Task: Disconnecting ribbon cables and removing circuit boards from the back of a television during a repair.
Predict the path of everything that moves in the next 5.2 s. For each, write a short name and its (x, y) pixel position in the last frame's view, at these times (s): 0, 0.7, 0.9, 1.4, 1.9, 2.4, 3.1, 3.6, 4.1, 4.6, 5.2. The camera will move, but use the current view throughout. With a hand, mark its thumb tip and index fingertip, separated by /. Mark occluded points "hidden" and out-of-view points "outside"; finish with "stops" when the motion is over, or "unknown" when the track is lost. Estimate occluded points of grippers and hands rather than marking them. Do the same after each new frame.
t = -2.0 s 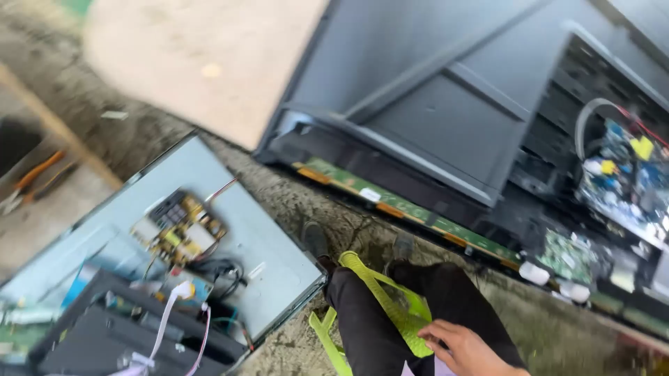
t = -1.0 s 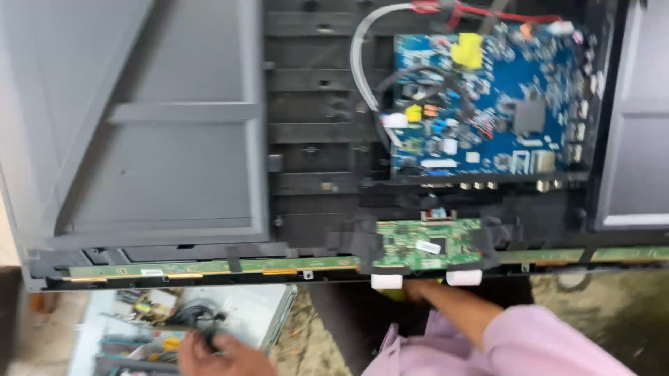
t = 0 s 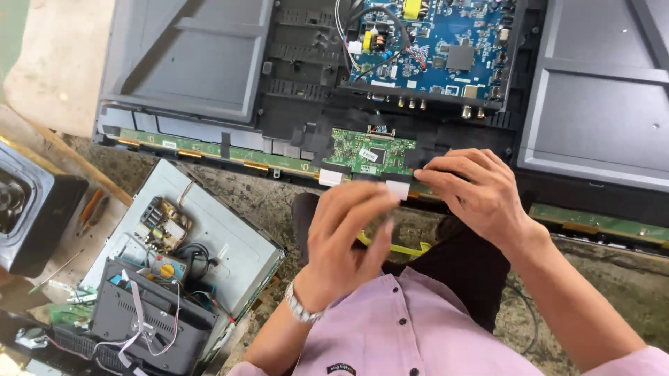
piece of black tape: (423, 159) (426, 172) (436, 170) (432, 171) (431, 171) (425, 168) stops
left hand: (390, 223)/(397, 200) (394, 191)/(382, 173) (422, 197)/(410, 168) (426, 176)/(428, 164) (429, 180)/(429, 165) (304, 166)/(304, 142) (309, 161)/(313, 150) (307, 160)/(316, 152) (306, 159)/(315, 153) (306, 159)/(317, 151) (306, 167)/(314, 158)
right hand: (427, 174)/(418, 174) (428, 186)/(423, 167) (451, 182)/(452, 153) (446, 174)/(444, 172) (440, 174)/(433, 177) (435, 169)/(434, 176) (437, 169)/(434, 173) (440, 172)/(434, 171) (438, 171)/(435, 171) (438, 170)/(435, 171) (434, 174)/(429, 171)

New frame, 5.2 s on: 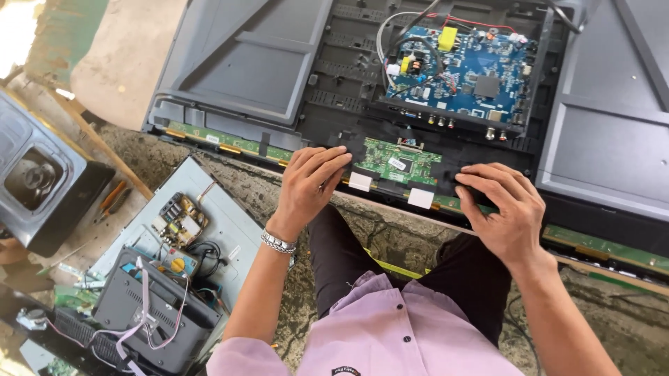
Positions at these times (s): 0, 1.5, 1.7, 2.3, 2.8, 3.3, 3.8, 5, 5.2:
left hand: (340, 164)/(350, 156) (365, 183)/(344, 160) (359, 181)/(337, 156) (355, 177)/(332, 154) (350, 174)/(344, 158) (345, 173)/(350, 165) (347, 163)/(350, 164) (339, 146)/(349, 140) (337, 163)/(347, 140)
right hand: (458, 181)/(455, 177) (384, 190)/(384, 169) (379, 184)/(383, 181) (353, 154)/(360, 155) (427, 112)/(427, 104) (418, 184)/(416, 166) (378, 178)/(370, 173) (384, 180)/(376, 172) (384, 181)/(377, 173)

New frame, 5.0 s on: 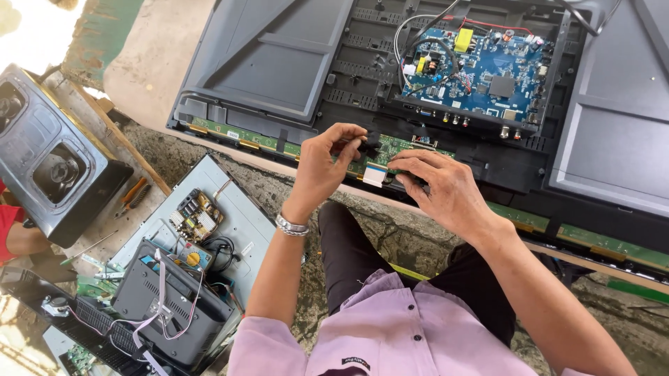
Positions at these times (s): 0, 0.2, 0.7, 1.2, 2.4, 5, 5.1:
piece of black tape: (369, 148) (367, 149) (371, 149) (369, 149) (361, 131) hidden hidden
left hand: (355, 142)/(365, 136) (353, 158)/(363, 136) (361, 152)/(368, 148) (361, 149)/(367, 145) (350, 126)/(357, 126) (454, 202)/(446, 185) (452, 201)/(440, 178)
right hand: (398, 175)/(391, 167) (399, 175)/(392, 168) (400, 177)/(385, 167) (403, 176)/(388, 168) (402, 180)/(388, 173) (640, 254)/(664, 245) (603, 243)/(631, 235)

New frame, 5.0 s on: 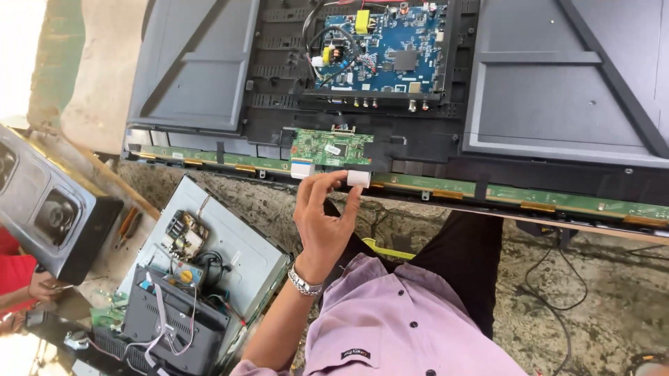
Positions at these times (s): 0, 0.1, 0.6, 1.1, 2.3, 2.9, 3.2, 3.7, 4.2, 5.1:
piece of black tape: (380, 157) (380, 157) hidden hidden (344, 160) (347, 159) (344, 160) (353, 160) (363, 157) (369, 156)
left hand: (359, 187)/(346, 172) (357, 186)/(338, 167) (320, 192)/(333, 180) (326, 167)/(343, 181) (335, 169)/(342, 180) (333, 169)/(340, 180) (333, 168)/(340, 181) (341, 167)/(346, 181) stops
right hand: (559, 203)/(579, 190) (514, 200)/(536, 187) (335, 184)/(336, 168) (342, 166)/(348, 171) (354, 168)/(347, 170) (358, 156)/(359, 153) (361, 167)/(356, 158) (370, 165)/(352, 157) (376, 156)/(365, 154) (385, 166)/(364, 152)

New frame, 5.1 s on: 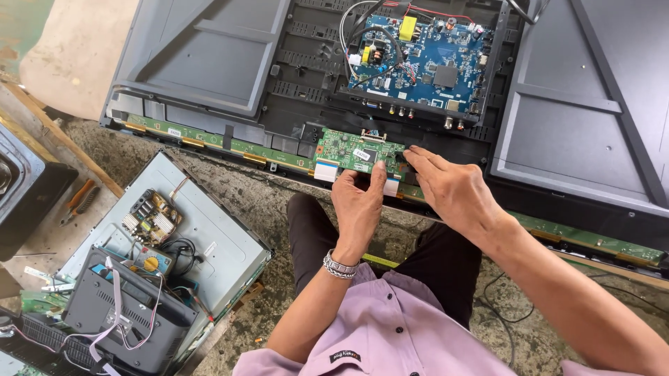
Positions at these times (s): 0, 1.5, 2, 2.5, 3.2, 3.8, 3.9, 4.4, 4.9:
small green circuit board: (362, 154) hidden (365, 162) (376, 153) (358, 155) (355, 156) stops
piece of black tape: (411, 162) outside hidden hidden hidden hidden hidden hidden hidden
right hand: (423, 174)/(406, 157) outside outside (601, 197)/(602, 195) (391, 181)/(389, 176) (384, 180)/(388, 183) (385, 180)/(388, 183) (383, 197)/(384, 198) (405, 236)/(415, 242)

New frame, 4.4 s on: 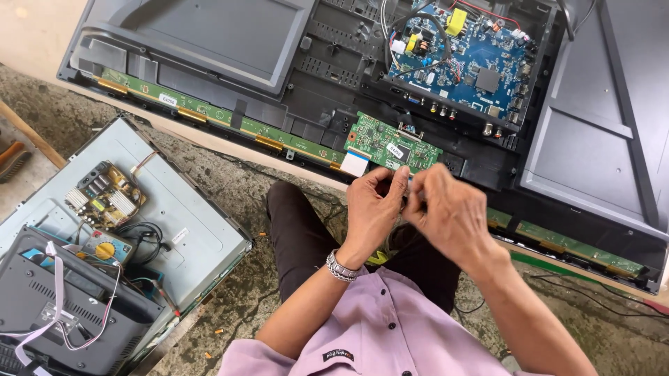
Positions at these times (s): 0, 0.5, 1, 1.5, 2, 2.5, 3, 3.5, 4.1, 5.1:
small green circuit board: (393, 148) (402, 151) (401, 151) (401, 150) (400, 152) (399, 151) (402, 153) (404, 160) stops
white ribbon cable: (412, 183) (423, 187) (422, 185) (424, 187) (422, 187) (423, 187) (423, 190) (421, 192) hidden hidden
left hand: (403, 168)/(405, 191) (414, 180)/(415, 189) (420, 182)/(420, 185) (421, 181)/(421, 184) (421, 179)/(421, 184) (420, 181)/(420, 185) (417, 187)/(417, 194) (340, 177)/(330, 160) (349, 171)/(345, 155) (349, 165)/(347, 151)
right hand: (416, 197)/(421, 199) (445, 241)/(455, 247) (436, 179)/(438, 175) (434, 179)/(439, 173) (439, 179)/(437, 179) (436, 177)/(438, 176) (445, 180)/(458, 162) (426, 163)/(429, 153) (368, 170)/(365, 164) (379, 182)/(365, 172)

